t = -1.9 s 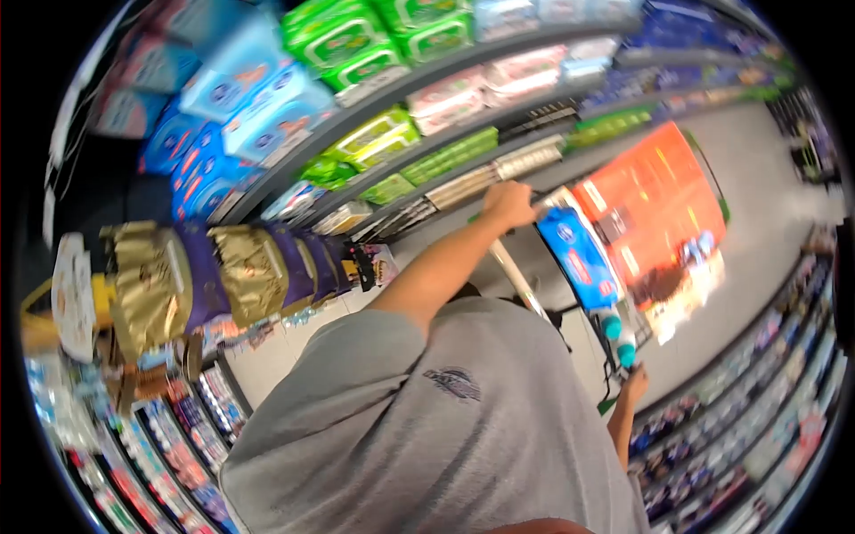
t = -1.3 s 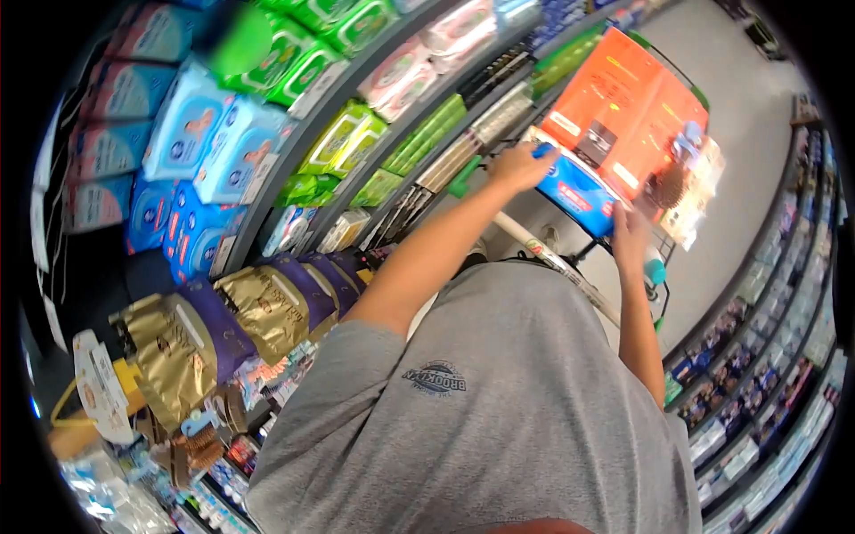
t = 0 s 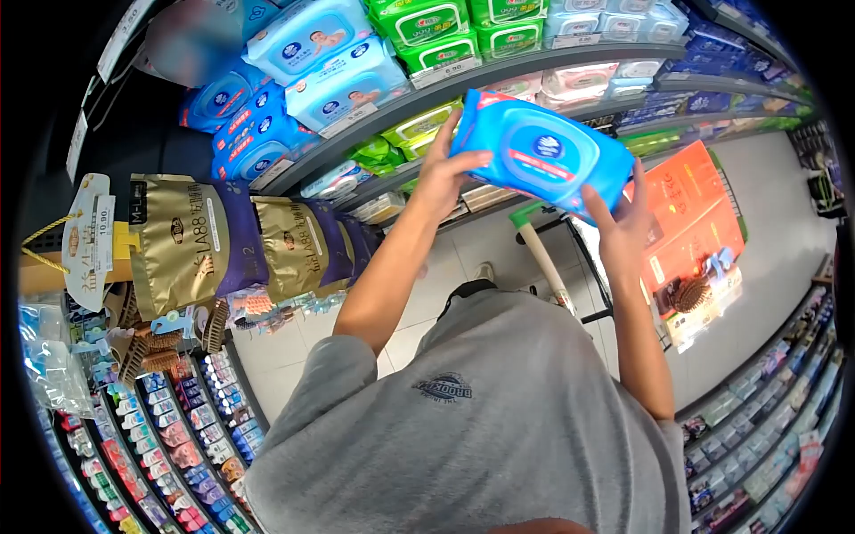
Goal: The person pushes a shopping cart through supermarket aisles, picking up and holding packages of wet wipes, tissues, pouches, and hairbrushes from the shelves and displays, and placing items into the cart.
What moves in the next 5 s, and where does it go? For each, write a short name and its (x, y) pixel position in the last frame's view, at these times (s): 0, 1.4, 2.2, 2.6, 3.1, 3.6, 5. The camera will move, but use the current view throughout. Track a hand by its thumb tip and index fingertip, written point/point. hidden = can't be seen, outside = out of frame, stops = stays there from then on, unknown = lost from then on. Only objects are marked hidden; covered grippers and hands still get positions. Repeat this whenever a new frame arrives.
shopping cart: (639, 260) (639, 260) (639, 260) (639, 260) (641, 271) (621, 278) (568, 310)
blue wet wipes pack: (542, 152) (227, 128) (216, 116) stops
left hand: (489, 159)/(467, 116) (146, 155)/(158, 141) (180, 135)/(169, 137) (210, 103)/(183, 99) (548, 177)/(556, 165) (553, 215)/(556, 198) (470, 261)/(467, 253)
right hand: (588, 189)/(629, 164) (230, 122)/(213, 77) (243, 101)/(216, 70) (266, 82)/(242, 66) (698, 304)/(697, 310) (646, 380)/(636, 393) (601, 415)/(591, 416)

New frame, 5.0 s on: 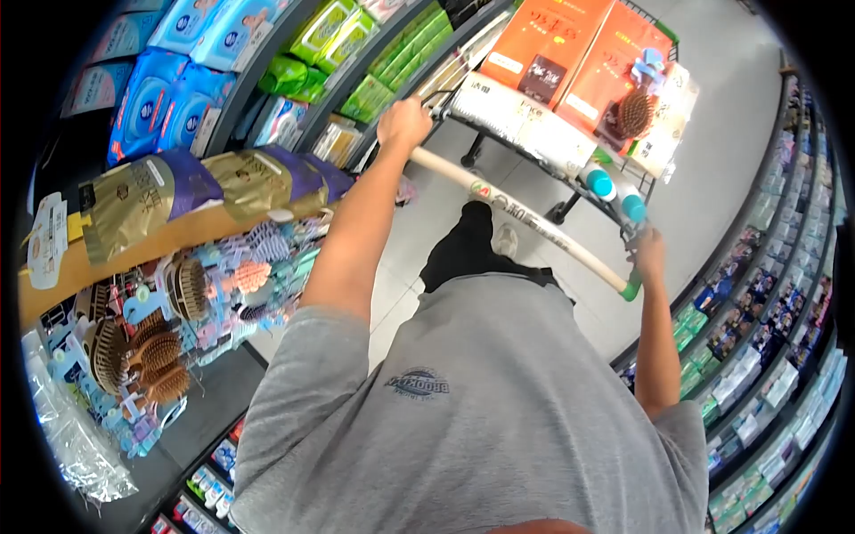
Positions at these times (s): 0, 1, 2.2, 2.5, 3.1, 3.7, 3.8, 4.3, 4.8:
shopping cart: (554, 133) (538, 179) (494, 250) (492, 261) (496, 251) stops
brown wooden hairbrush: (640, 103) (640, 103) (640, 103) (640, 103) (584, 207) (518, 226) (482, 230) (240, 322) (143, 343)
left hand: (422, 109)/(418, 108) (400, 192)/(399, 184) (376, 273)/(372, 264) (369, 268)/(359, 253) (570, 282)/(560, 259) (501, 312)/(495, 280) (467, 325)/(454, 294) (264, 390)/(240, 377) (178, 407)/(155, 392)
right hand: (648, 223)/(638, 233) (625, 281)/(621, 284) (585, 344)/(583, 345) (588, 345)/(590, 349) (588, 237)/(606, 239) (491, 262)/(503, 247) (442, 281)/(452, 265) (245, 399)/(220, 374) (163, 416)/(140, 399)

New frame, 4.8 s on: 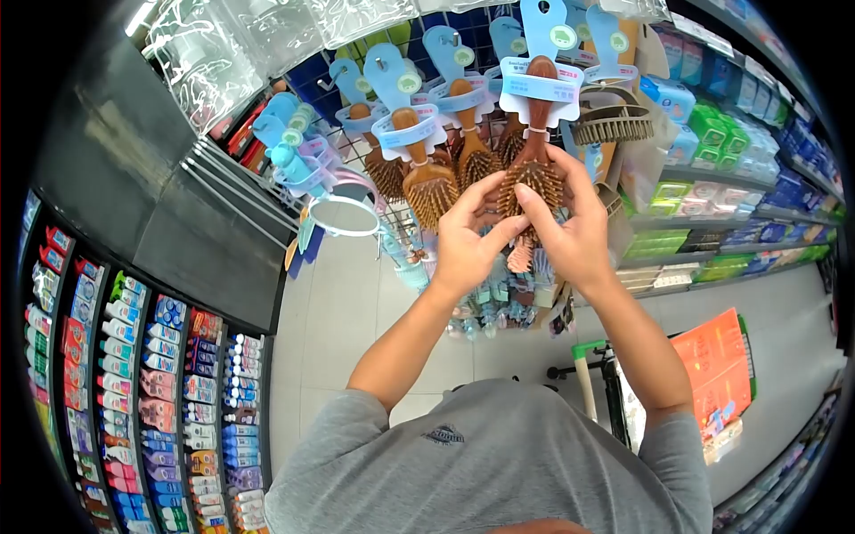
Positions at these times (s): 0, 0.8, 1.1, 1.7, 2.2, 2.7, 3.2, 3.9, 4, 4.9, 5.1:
pink hairbrush: (708, 431) (708, 431) (708, 431) (708, 431) (707, 440) (691, 437) (659, 393) (528, 338) (520, 336) (530, 305) (526, 301)
left hand: (524, 221)/(505, 174) (529, 204)/(510, 175) (543, 281)/(531, 246) (601, 349)/(606, 345) (682, 445)/(686, 431) (683, 434)/(681, 426) (646, 395)/(649, 380) (528, 362)/(528, 350) (520, 358)/(521, 346) (525, 332)/(522, 316) (524, 327)/(522, 311)
right hand: (524, 194)/(541, 153) (527, 178)/(539, 151) (552, 232)/(573, 200) (689, 403)/(685, 403) (697, 458)/(701, 460) (689, 447)/(687, 449) (655, 398)/(651, 403) (527, 328)/(529, 334) (520, 324)/(522, 330) (529, 294)/(537, 293) (526, 291)/(534, 289)

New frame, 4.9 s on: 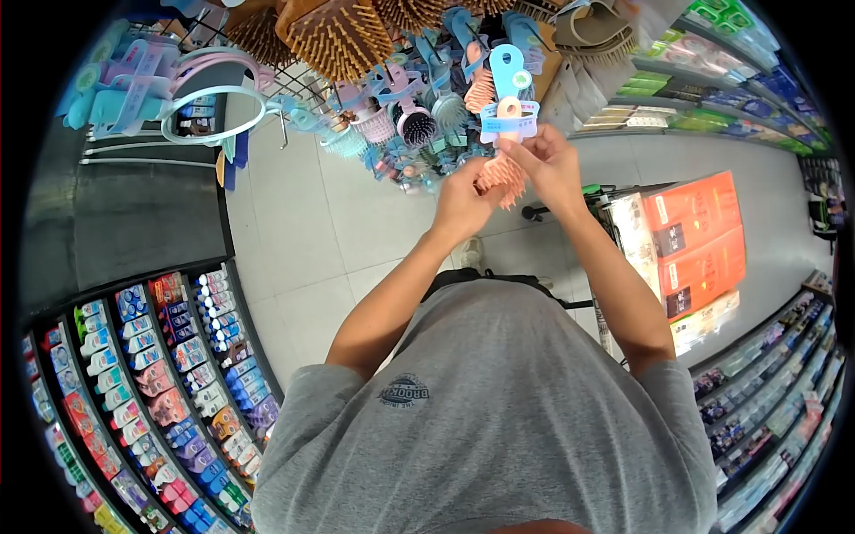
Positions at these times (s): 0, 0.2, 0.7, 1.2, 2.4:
pink hairbrush: (505, 155) (499, 150) (503, 151) (484, 118) (477, 90)
left hand: (505, 189)/(497, 169) (503, 184)/(496, 163) (506, 186)/(500, 167) (495, 155)/(484, 136) (585, 208)/(581, 188)
right hand: (506, 143)/(515, 140) (501, 139)/(510, 135) (507, 139)/(514, 135) (492, 113)/(504, 108) (641, 388)/(639, 395)

